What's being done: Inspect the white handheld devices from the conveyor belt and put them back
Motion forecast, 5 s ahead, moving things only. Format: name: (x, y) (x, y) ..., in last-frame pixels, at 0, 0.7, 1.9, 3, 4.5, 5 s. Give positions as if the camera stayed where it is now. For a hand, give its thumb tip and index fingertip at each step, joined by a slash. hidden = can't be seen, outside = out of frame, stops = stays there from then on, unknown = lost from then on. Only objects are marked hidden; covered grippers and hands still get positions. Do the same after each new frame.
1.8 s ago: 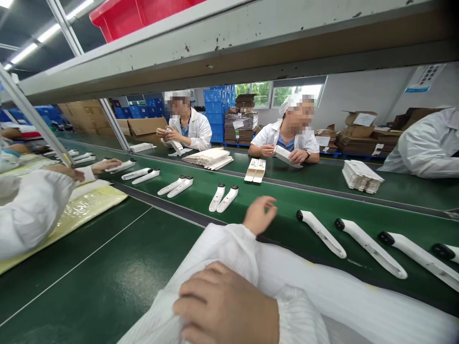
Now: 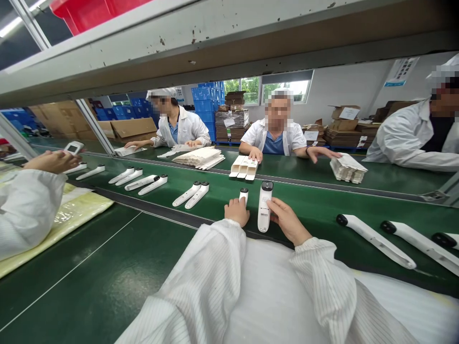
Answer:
white handheld thermometer: (265, 206) (270, 205) (409, 245) stops
white handheld thermometer: (243, 198) (252, 203) (271, 206) (434, 242) stops
white handheld thermometer: (197, 196) (197, 196) (244, 201) (266, 208) (412, 247) (412, 247)
white handheld thermometer: (186, 194) (186, 194) (186, 194) (243, 203) (267, 205) (286, 214)
white handheld thermometer: (153, 185) (153, 185) (153, 185) (153, 185) (245, 202) (259, 205)
left hand: (249, 209)/(248, 197) (253, 194)/(260, 200) (243, 199)/(248, 192) (242, 197)/(250, 195) (244, 193)/(253, 195) (239, 200)/(243, 193)
right hand: (267, 201)/(263, 202) (269, 206)/(268, 199) (270, 208)/(271, 210) (266, 209)/(265, 211) (270, 209)/(270, 207) (262, 204)/(259, 203)

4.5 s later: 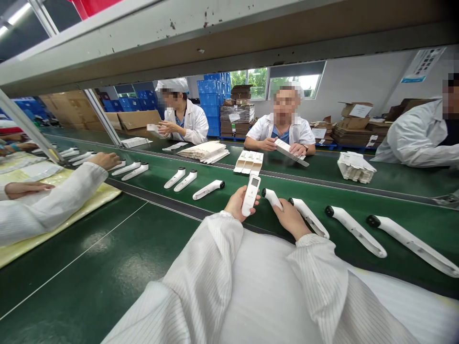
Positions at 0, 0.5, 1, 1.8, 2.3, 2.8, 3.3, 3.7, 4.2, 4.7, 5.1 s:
white handheld thermometer: (273, 200) (322, 213) (438, 245) stops
white handheld thermometer: (251, 195) (267, 198) (268, 201) (339, 221) (411, 241) stops
white handheld thermometer: (209, 189) (209, 189) (229, 189) (267, 198) (271, 203) (272, 201) (313, 216) (394, 244) stops
white handheld thermometer: (186, 181) (186, 181) (186, 181) (186, 181) (226, 187) (254, 194) (269, 199) (269, 203) (308, 215) (360, 230) (415, 246)
white handheld thermometer: (175, 178) (175, 178) (175, 178) (175, 178) (175, 178) (175, 178) (228, 181) (242, 189) (266, 197) (272, 202) (269, 203)
left hand: (248, 188)/(257, 190) (243, 194)/(247, 188) (227, 196)/(226, 188) (262, 194)/(263, 191) (226, 194)/(224, 187) (251, 187)/(259, 191) (241, 193)/(238, 184) (239, 192)/(243, 187) unknown
right hand: (274, 204)/(273, 202) (267, 199)/(264, 198) (269, 196)/(265, 201) (265, 200)/(263, 196) (269, 196)/(265, 201) (272, 203)/(271, 197) (268, 198)/(264, 198) (268, 198)/(265, 204) (270, 200)/(269, 194) (271, 198)/(267, 199) (270, 211)/(268, 204)

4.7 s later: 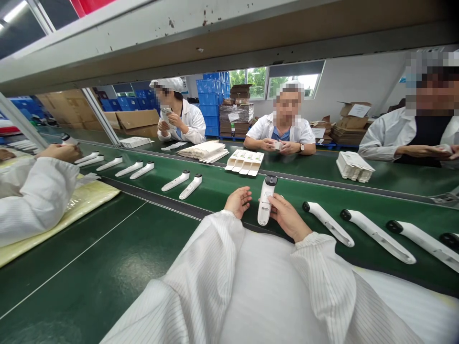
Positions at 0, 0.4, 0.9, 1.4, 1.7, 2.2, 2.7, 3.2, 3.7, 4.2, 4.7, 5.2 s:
white handheld thermometer: (338, 221) (403, 239) (403, 239) (403, 239) (403, 239) (403, 239) (403, 239) (403, 239) (403, 239) (403, 239) (403, 239) hidden
white handheld thermometer: (266, 200) (265, 202) (275, 210) stops
white handheld thermometer: (191, 186) (191, 186) (191, 186) (218, 187) (238, 191) (253, 193) (263, 200) (269, 198) (278, 204) (294, 213) stops
white handheld thermometer: (176, 181) (176, 181) (176, 181) (176, 181) (176, 181) (176, 181) (221, 185) (246, 196) (260, 197) (263, 206) (402, 242) (402, 242)
left hand: (247, 192)/(249, 188) (247, 190)/(248, 189) (242, 190)/(245, 189) (220, 196)/(220, 188) (239, 186)/(248, 187) (256, 189)/(260, 192) (224, 191)/(222, 182) (244, 188)/(254, 191) (260, 192)/(259, 191) (248, 189)/(248, 190) (255, 191)/(254, 193) (316, 278)/(310, 277)
right hand: (268, 196)/(265, 198) (267, 210)/(266, 203) (244, 224)/(238, 226) (244, 224)/(238, 228) (255, 204)/(251, 207) (261, 197)/(261, 194) (267, 194)/(262, 197) (270, 204)/(269, 204) (262, 198)/(260, 194) (262, 203)/(261, 204) (250, 208)/(244, 208) (184, 296)/(189, 296)

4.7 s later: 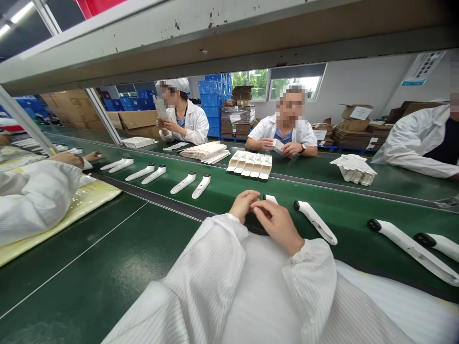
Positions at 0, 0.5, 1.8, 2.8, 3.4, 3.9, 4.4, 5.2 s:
white handheld thermometer: (202, 186) (202, 186) (202, 186) (257, 194) (272, 200) (288, 200) (289, 206) (336, 223)
white handheld thermometer: (183, 183) (183, 183) (183, 183) (183, 183) (183, 183) (259, 192) (259, 198) (282, 203)
white handheld thermometer: (153, 175) (153, 175) (153, 175) (153, 175) (153, 175) (153, 175) (153, 175) (237, 183)
left hand: (260, 194)/(259, 195) (328, 286)/(321, 285) (322, 263)/(317, 268) (254, 203)/(254, 193) (261, 190)/(272, 196) (261, 202)/(259, 191) (252, 195)/(260, 193) (247, 197)/(245, 189)
right hand: (257, 211)/(251, 211) (191, 305)/(195, 303) (194, 293)/(197, 293) (238, 228)/(231, 232) (278, 197)/(274, 197) (278, 197)/(274, 197) (279, 199)/(276, 204) (277, 198)/(271, 200)

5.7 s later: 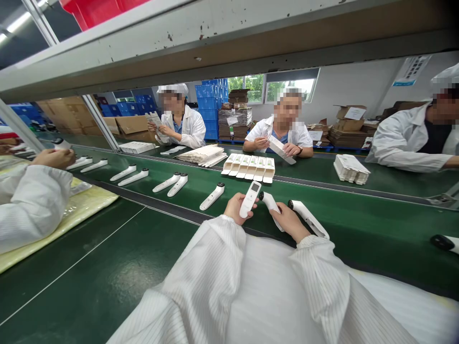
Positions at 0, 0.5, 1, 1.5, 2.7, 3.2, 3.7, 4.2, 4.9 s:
white handheld thermometer: (272, 208) (308, 218) (407, 245) stops
white handheld thermometer: (250, 199) (268, 203) (272, 211) hidden (443, 244) stops
white handheld thermometer: (212, 197) (212, 197) (243, 199) (265, 202) (271, 211) (323, 221) (442, 245) stops
white handheld thermometer: (178, 184) (178, 184) (178, 184) (178, 184) (241, 193) (260, 198) (264, 206) (267, 205) hidden
white handheld thermometer: (166, 183) (166, 183) (166, 183) (166, 183) (166, 183) (166, 183) (228, 190) (251, 199) (262, 205)
left hand: (247, 195)/(255, 195) (254, 197)/(255, 194) (241, 196)/(247, 192) (262, 201)/(261, 192) (238, 189)/(246, 188) (260, 198)/(259, 194) (227, 202)/(227, 192) (248, 192)/(258, 194) (244, 193)/(246, 192)
right hand: (271, 209)/(270, 208) (267, 201)/(263, 197) (268, 208)/(266, 210) (264, 203)/(263, 197) (269, 203)/(267, 209) (265, 202)/(263, 196) (267, 202)/(262, 202) (270, 208)/(269, 203) (265, 201)/(260, 201)

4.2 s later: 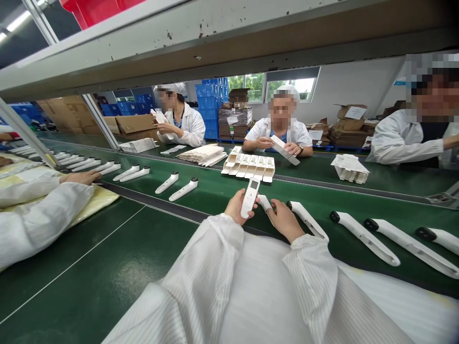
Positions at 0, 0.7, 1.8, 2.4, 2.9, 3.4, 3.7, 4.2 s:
white handheld thermometer: (266, 204) hidden (325, 224) stops
white handheld thermometer: (250, 197) (261, 203) (270, 203) (305, 215) stops
white handheld thermometer: (184, 189) (184, 189) (184, 189) (245, 197) (265, 201) (268, 204) (274, 207) hidden
white handheld thermometer: (167, 183) (167, 183) (167, 183) (167, 183) (167, 183) (226, 188) (247, 196) (264, 198)
left hand: (247, 191)/(257, 193) (244, 191)/(245, 191) (243, 195)/(245, 192) (242, 190)/(252, 192) (261, 197)/(261, 195) (226, 200)/(224, 189) (243, 193)/(249, 191) (260, 195)/(260, 193)
right hand: (269, 207)/(268, 202) (265, 199)/(259, 200) (275, 207)/(275, 201) (267, 202)/(264, 201) (261, 203)/(260, 199) (268, 196)/(263, 203) (268, 200)/(268, 207) (263, 202)/(262, 198)

